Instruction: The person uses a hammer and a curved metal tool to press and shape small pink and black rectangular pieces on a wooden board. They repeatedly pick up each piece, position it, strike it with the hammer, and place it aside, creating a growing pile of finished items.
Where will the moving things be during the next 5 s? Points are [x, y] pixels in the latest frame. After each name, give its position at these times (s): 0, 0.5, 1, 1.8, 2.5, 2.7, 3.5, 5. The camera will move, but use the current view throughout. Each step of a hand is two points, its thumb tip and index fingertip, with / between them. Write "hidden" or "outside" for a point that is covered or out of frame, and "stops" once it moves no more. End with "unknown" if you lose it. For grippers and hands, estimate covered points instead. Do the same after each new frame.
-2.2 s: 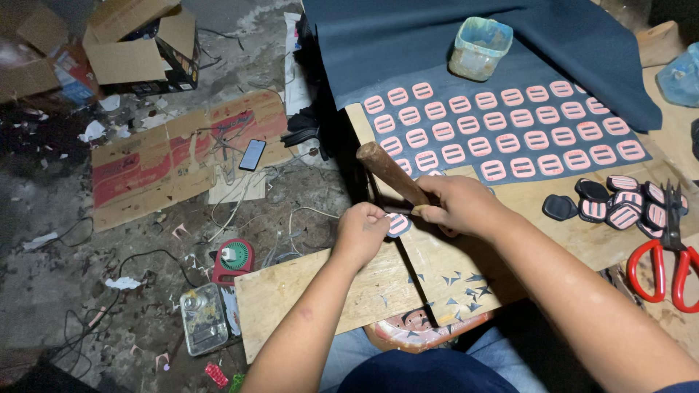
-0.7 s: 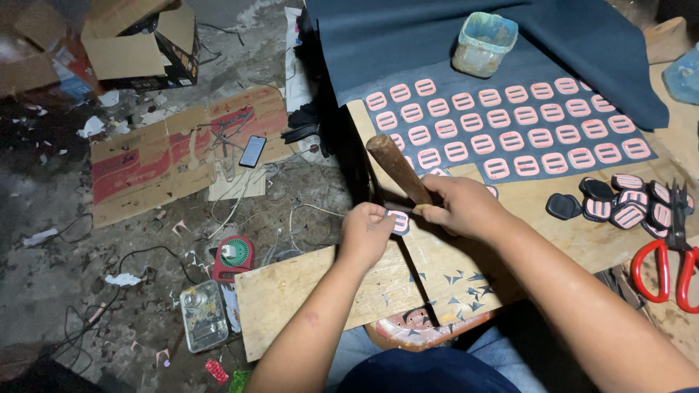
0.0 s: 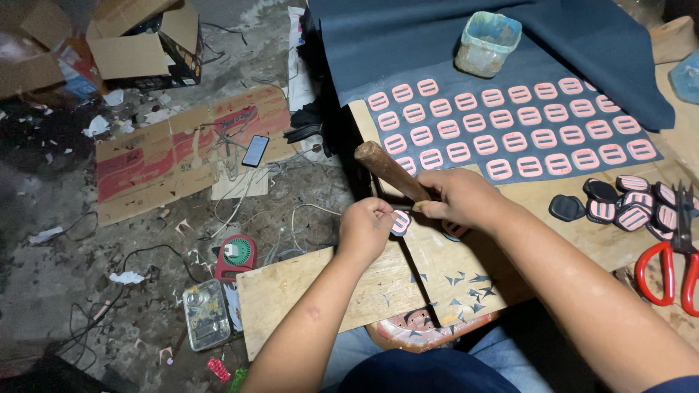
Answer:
wooden-handled hammer: [406, 186] [408, 183] [414, 184] [403, 180] [394, 184] [389, 188] [397, 190] [407, 187]

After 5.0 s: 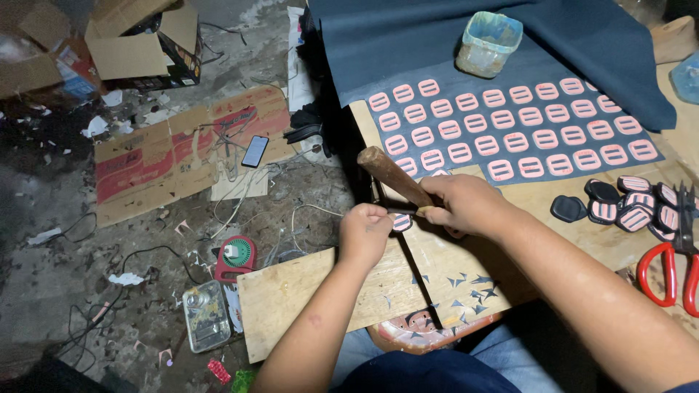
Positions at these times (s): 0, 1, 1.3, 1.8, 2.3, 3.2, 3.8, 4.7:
wooden-handled hammer: [407, 188] [399, 184] [405, 187] [398, 179] [402, 181] [410, 181] [521, 282] [410, 318]
pink and black buckle piece: [400, 221] [399, 221] [401, 222] [399, 221] [400, 221] [402, 220] [386, 266] [374, 297]
left hand: [394, 214]/[386, 213] [391, 216]/[388, 216] [390, 217]/[388, 218] [397, 212]/[395, 212] [397, 215]/[392, 214] [399, 215]/[391, 214] [383, 265]/[381, 259] [375, 310]/[376, 303]
right hand: [422, 216]/[428, 202] [415, 213]/[423, 201] [422, 217]/[423, 201] [413, 210]/[417, 192] [414, 211]/[419, 194] [426, 212]/[425, 199] [495, 268]/[479, 241] [397, 313]/[392, 291]

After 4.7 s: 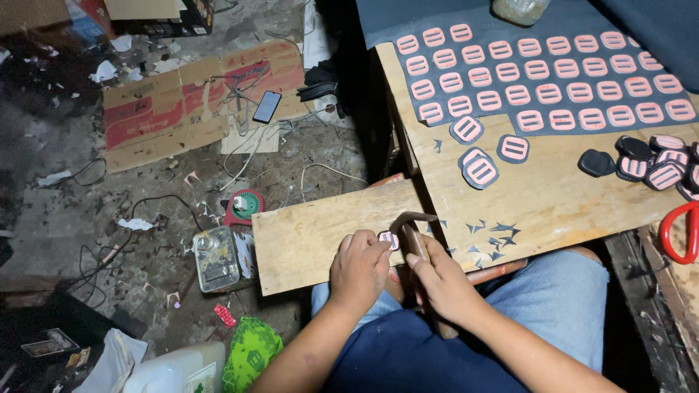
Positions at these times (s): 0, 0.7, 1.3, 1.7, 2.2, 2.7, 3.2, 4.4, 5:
wooden-handled hammer: [423, 262] [417, 261] [428, 268] [419, 271] [422, 271] [421, 271] [433, 269] [434, 274] [430, 279]
left hand: [389, 253]/[390, 247] [386, 253]/[386, 250] [390, 251]/[381, 236] [388, 252]/[375, 229] [390, 252]/[370, 220] [390, 254]/[368, 225] [385, 258]/[379, 221] [385, 262]/[378, 225] [392, 257]/[383, 234]
right hand: [411, 256]/[406, 238] [404, 260]/[399, 245] [415, 259]/[414, 267] [401, 266]/[396, 256] [408, 268]/[399, 265] [409, 268]/[408, 275] [419, 263]/[418, 267] [418, 272]/[412, 271] [417, 275]/[411, 269]

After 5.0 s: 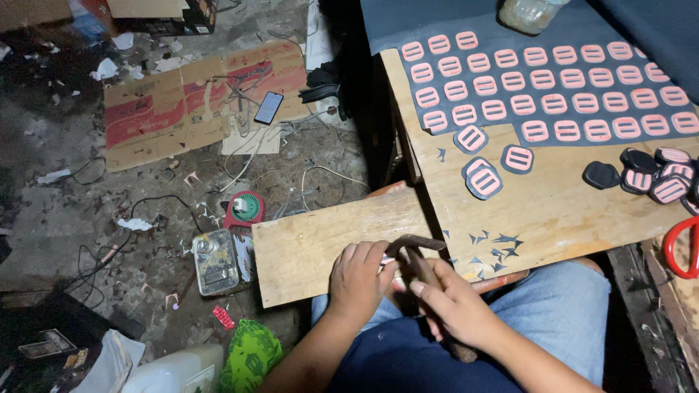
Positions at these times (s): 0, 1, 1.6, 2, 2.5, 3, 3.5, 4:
wooden-handled hammer: [431, 288] [503, 283] [513, 286] [454, 284] [442, 288] [463, 278] [511, 280] [525, 274]
pink and black buckle piece: [387, 258] [431, 236] [423, 245] [388, 261] [387, 261] [381, 250] [429, 250] [433, 234]
left hand: [394, 265]/[385, 242] [429, 232]/[433, 234] [414, 260]/[417, 243] [391, 277]/[391, 262] [392, 275]/[389, 261] [377, 253]/[375, 240] [427, 248]/[429, 238] [434, 233]/[436, 223]
right hand: [418, 285]/[413, 278] [499, 262]/[481, 257] [491, 275]/[482, 263] [433, 277]/[435, 251] [417, 283]/[421, 264] [445, 271]/[445, 245] [506, 261]/[488, 246] [528, 252]/[507, 238]

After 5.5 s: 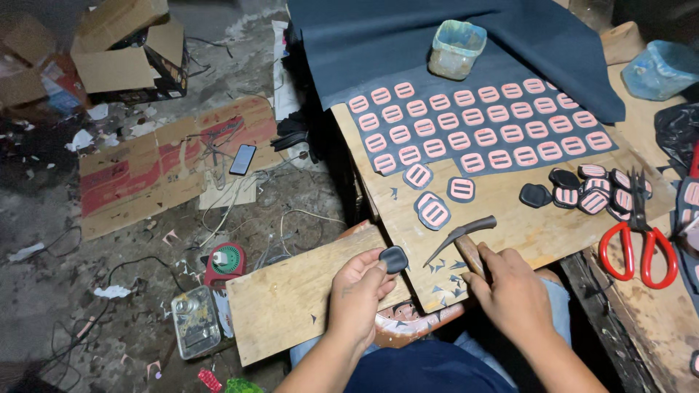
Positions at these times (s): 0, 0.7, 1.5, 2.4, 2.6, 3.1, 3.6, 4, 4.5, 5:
wooden-handled hammer: [477, 265] [488, 268] [487, 269] [430, 172] [384, 157] [380, 163] [384, 168] [382, 170] [369, 172] [365, 172]
pink and black buckle piece: [393, 260] [465, 248] [513, 183] stops
pink and black buckle piece: [434, 213] [434, 213] [419, 220] [376, 211] stops
left hand: [382, 262]/[385, 251] [434, 272]/[433, 252] [423, 221]/[414, 215] [382, 207]/[382, 198] [383, 203]/[386, 191] [382, 204]/[373, 194] [377, 201]/[375, 196] [381, 200]/[375, 197] [382, 200]/[373, 199] [380, 201]/[374, 204]
right hand: [468, 278]/[479, 247] [467, 252]/[472, 225] [496, 310]/[518, 275] [414, 204]/[417, 178] [384, 184]/[395, 170] [387, 196]/[401, 180] [386, 199]/[398, 183] [389, 200]/[394, 182] [383, 200]/[392, 184] [381, 200]/[386, 183]

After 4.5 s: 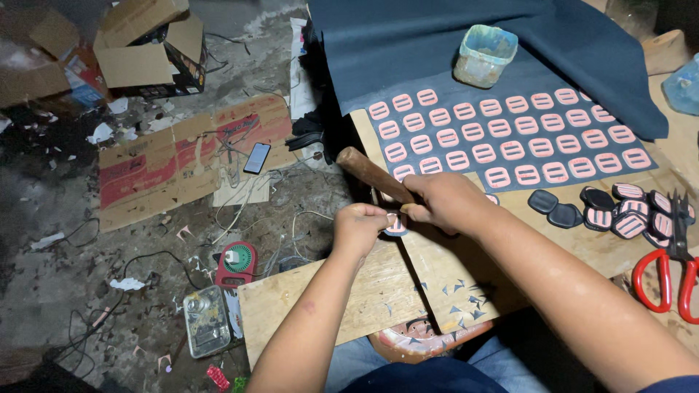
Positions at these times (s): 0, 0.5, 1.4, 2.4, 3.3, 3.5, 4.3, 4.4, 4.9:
wooden-handled hammer: [390, 186] [385, 185] [394, 182] [404, 186] [400, 183] [400, 183] [405, 191] [408, 187] [394, 189]
right hand: [402, 214]/[412, 198] [400, 214]/[406, 196] [402, 212]/[409, 190] [410, 220]/[420, 201] [408, 215]/[413, 195] [416, 217]/[422, 204] stops

